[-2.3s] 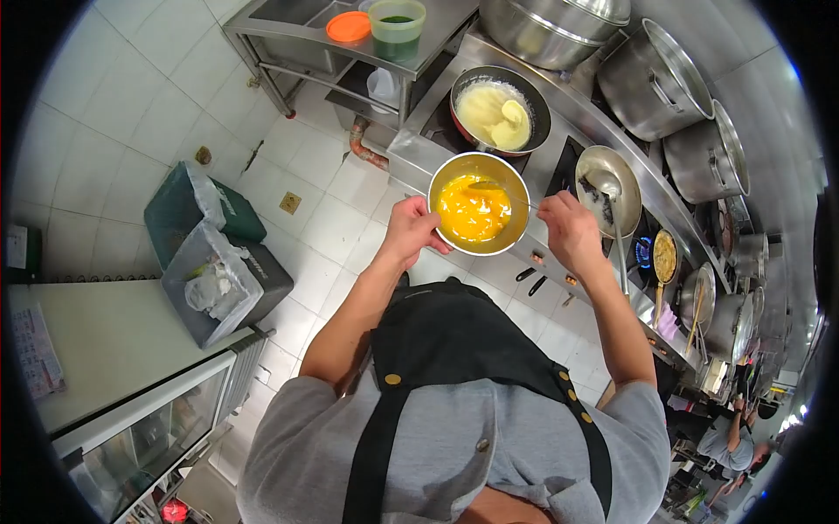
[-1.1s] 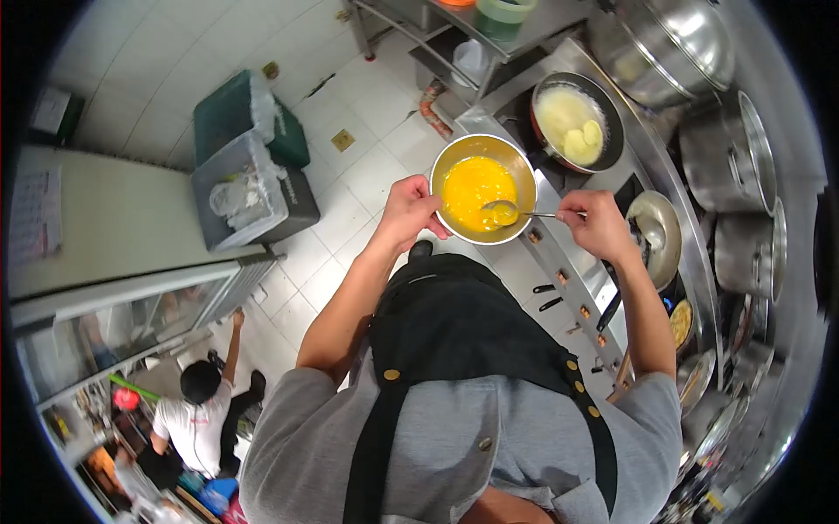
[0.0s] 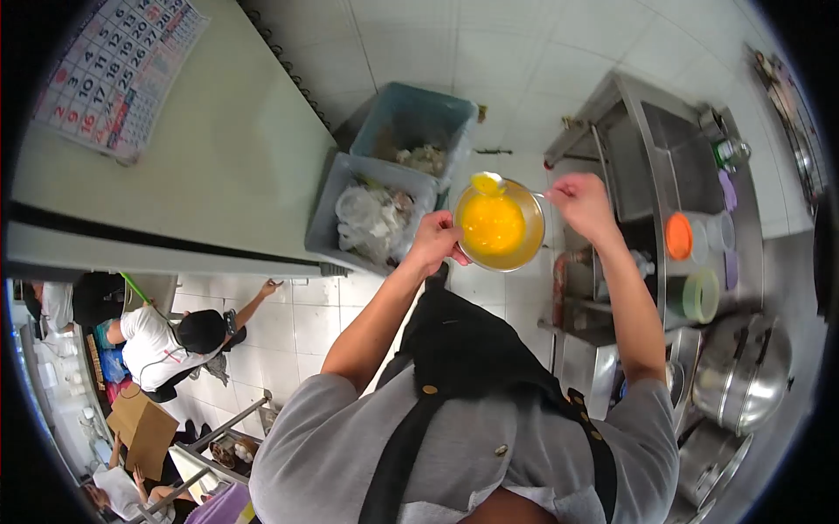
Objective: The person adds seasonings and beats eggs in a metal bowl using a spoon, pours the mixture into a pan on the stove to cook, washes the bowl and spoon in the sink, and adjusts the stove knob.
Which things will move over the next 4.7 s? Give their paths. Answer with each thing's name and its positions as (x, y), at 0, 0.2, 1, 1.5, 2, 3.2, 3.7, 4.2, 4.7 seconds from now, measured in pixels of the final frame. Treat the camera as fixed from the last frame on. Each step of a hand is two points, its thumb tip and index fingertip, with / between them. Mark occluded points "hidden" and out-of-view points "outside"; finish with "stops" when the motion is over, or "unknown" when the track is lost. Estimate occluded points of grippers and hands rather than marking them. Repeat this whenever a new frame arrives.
metal mixing bowl: (499, 225) (471, 165) (462, 135) (465, 136) (498, 150) (659, 417) (674, 408) stops
metal spoon: (511, 189) (465, 110) (440, 70) (443, 60) (513, 177) (664, 428) (672, 420) (682, 422) (675, 424)
left hand: (464, 231)/(458, 231) (439, 175)/(433, 176) (434, 143)/(431, 144) (436, 144)/(429, 146) (465, 153)/(463, 154) (654, 398)/(654, 394) (670, 389)/(672, 385) stops
right hand: (547, 192)/(553, 193) (493, 108)/(500, 112) (466, 77)/(471, 78) (468, 70)/(473, 74) (532, 187)/(535, 188) (654, 453)/(657, 450) (665, 432)/(667, 434) (668, 444)/(673, 440) (664, 443)/(668, 440)

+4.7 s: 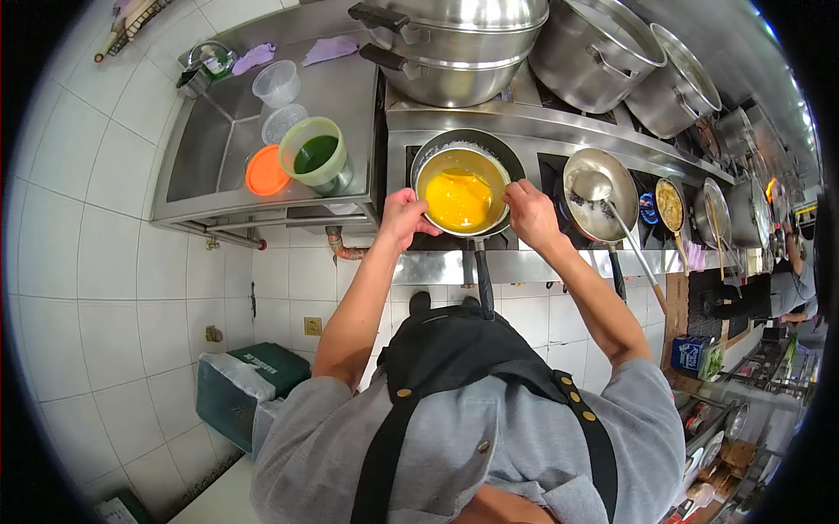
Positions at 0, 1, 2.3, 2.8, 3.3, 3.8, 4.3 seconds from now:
metal mixing bowl: (461, 191) (457, 198) (461, 202) (468, 210) (467, 207) (461, 210) (456, 201)
metal spoon: (485, 186) (462, 210) (478, 207) (484, 230) (481, 227) (482, 192) (474, 213)
left hand: (429, 202)/(423, 204) (424, 210)/(421, 211) (426, 213)/(421, 214) (437, 221)/(436, 221) (434, 221)/(426, 224) (429, 224)/(421, 227) (424, 218)/(417, 222)
right hand: (513, 203)/(509, 196) (497, 224)/(497, 221) (507, 225)/(507, 217) (503, 228)/(506, 228) (509, 237)/(510, 236) (509, 203)/(508, 200) (502, 217)/(503, 215)

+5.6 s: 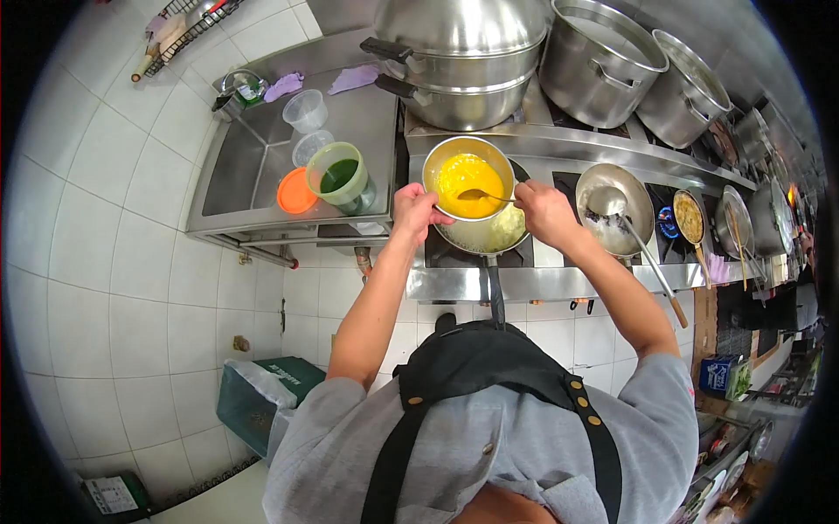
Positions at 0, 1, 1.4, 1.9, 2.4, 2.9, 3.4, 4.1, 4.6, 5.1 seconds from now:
metal mixing bowl: (468, 178) (455, 192) (451, 192) (457, 191) (456, 190) (453, 189) (457, 187) (460, 177) stops
metal spoon: (489, 196) (522, 200) (508, 236) (509, 217) (500, 213) (495, 231) (495, 218) (505, 197) (498, 222) (505, 204)
left hand: (437, 195)/(432, 197) (425, 196)/(419, 197) (422, 196)/(418, 196) (430, 192)/(425, 193) (430, 189)/(424, 191) (428, 189)/(421, 191) (432, 187)/(424, 188) (435, 179)/(429, 182) stops
right hand: (521, 204)/(523, 197) (531, 204)/(532, 202) (524, 227)/(525, 227) (521, 218)/(523, 217) (509, 219)/(510, 216) (510, 228)/(513, 228) (505, 221)/(506, 222) (514, 208)/(515, 207) (510, 219)/(513, 222) (511, 213)/(514, 216)

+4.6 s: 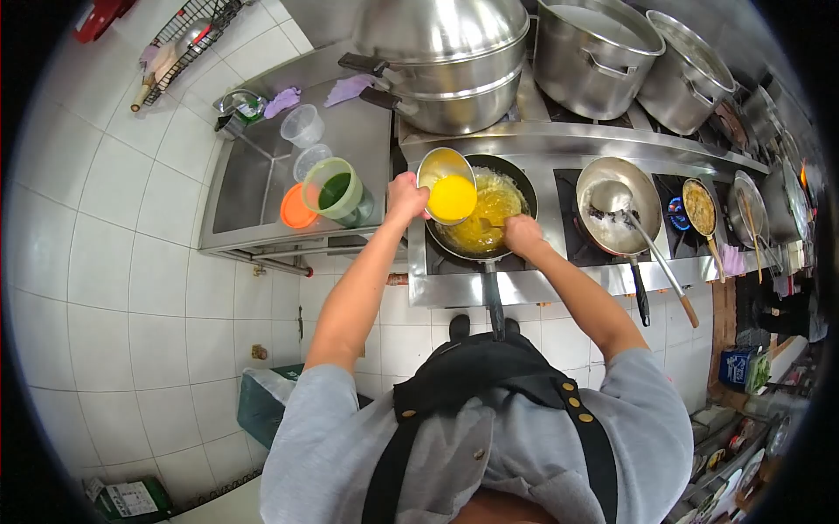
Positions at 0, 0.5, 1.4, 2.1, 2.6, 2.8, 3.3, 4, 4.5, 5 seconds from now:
metal mixing bowl: (446, 185) (445, 185) (441, 176) (437, 180) (436, 182) (439, 183) (443, 178) (458, 179) (467, 177) (466, 194)
metal spoon: (496, 227) (501, 208) (489, 231) (488, 216) (495, 209) (479, 210) (493, 219) (497, 217) (489, 226) (524, 229)
left hand: (422, 189)/(418, 192) (423, 187)/(417, 191) (415, 183)/(408, 186) (411, 186)/(404, 191) (411, 190)/(405, 193) (415, 189)/(409, 193) (418, 186)/(413, 190) (430, 189)/(428, 180) (443, 197)/(440, 186) (449, 201)/(442, 191)
right hand: (507, 224)/(511, 226) (508, 217)/(511, 219) (494, 232)/(502, 234) (502, 223)/(504, 226) (510, 214)/(512, 215) (490, 213)/(493, 215) (503, 224)/(506, 227) (501, 223)/(508, 228) (502, 229)/(504, 231) (537, 233)/(537, 235)

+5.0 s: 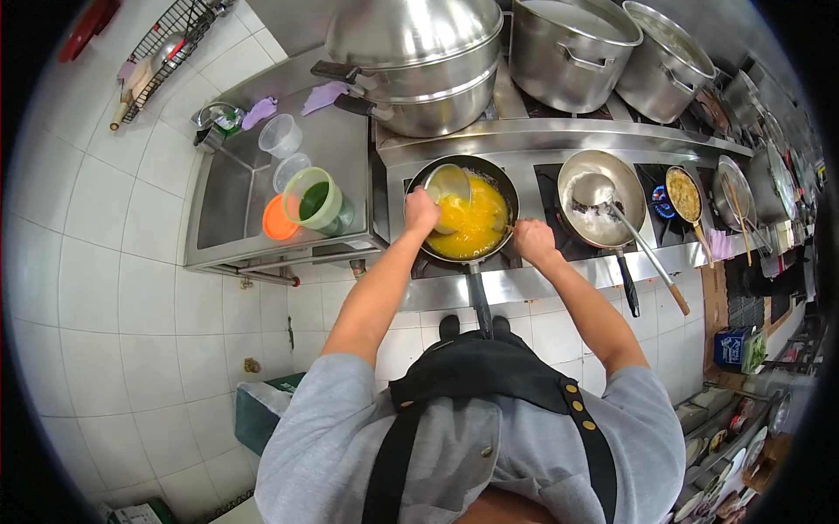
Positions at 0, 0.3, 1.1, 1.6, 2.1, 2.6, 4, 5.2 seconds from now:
metal mixing bowl: (446, 196) (447, 188) (443, 194) (431, 183) (432, 193) (440, 186) (441, 209) (441, 181)
metal spoon: (506, 228) (495, 233) (491, 228) (478, 229) (477, 222) (481, 232) (493, 224) (476, 233)
left hand: (429, 204)/(422, 195) (423, 205)/(424, 199) (417, 212)/(418, 205) (406, 191)/(405, 188) (410, 193)/(408, 186) (415, 191)/(412, 181) (413, 225)/(416, 224) (418, 200)/(415, 189)
right hand: (519, 232)/(520, 233) (507, 233)/(508, 234) (501, 228)/(503, 229) (490, 233)/(493, 234) (483, 224)/(486, 227) (489, 234)/(494, 235) (500, 225)/(500, 225) (485, 235)/(493, 237)

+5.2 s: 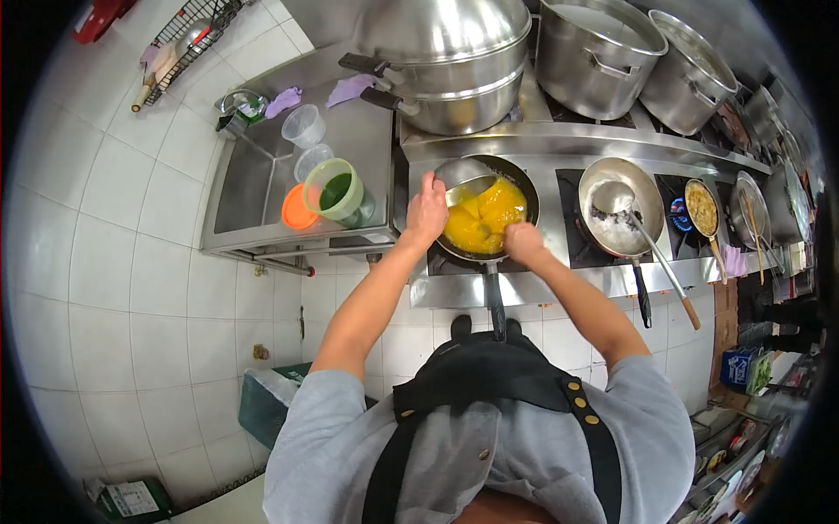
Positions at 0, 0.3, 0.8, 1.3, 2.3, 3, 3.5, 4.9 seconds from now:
metal mixing bowl: (464, 179) (465, 177) (462, 178) (455, 173) (471, 184) (475, 185) (488, 182) (482, 176)
metal spoon: (496, 233) (495, 230) (516, 199) (495, 194) (490, 218) hidden hidden (515, 187)
right hand: (504, 236)/(512, 238) (506, 233)/(508, 235) (532, 211)/(531, 207) (511, 200)/(511, 198) (504, 226)/(508, 226) (520, 244)/(520, 233) (516, 227)/(516, 228) (532, 206)/(525, 192)

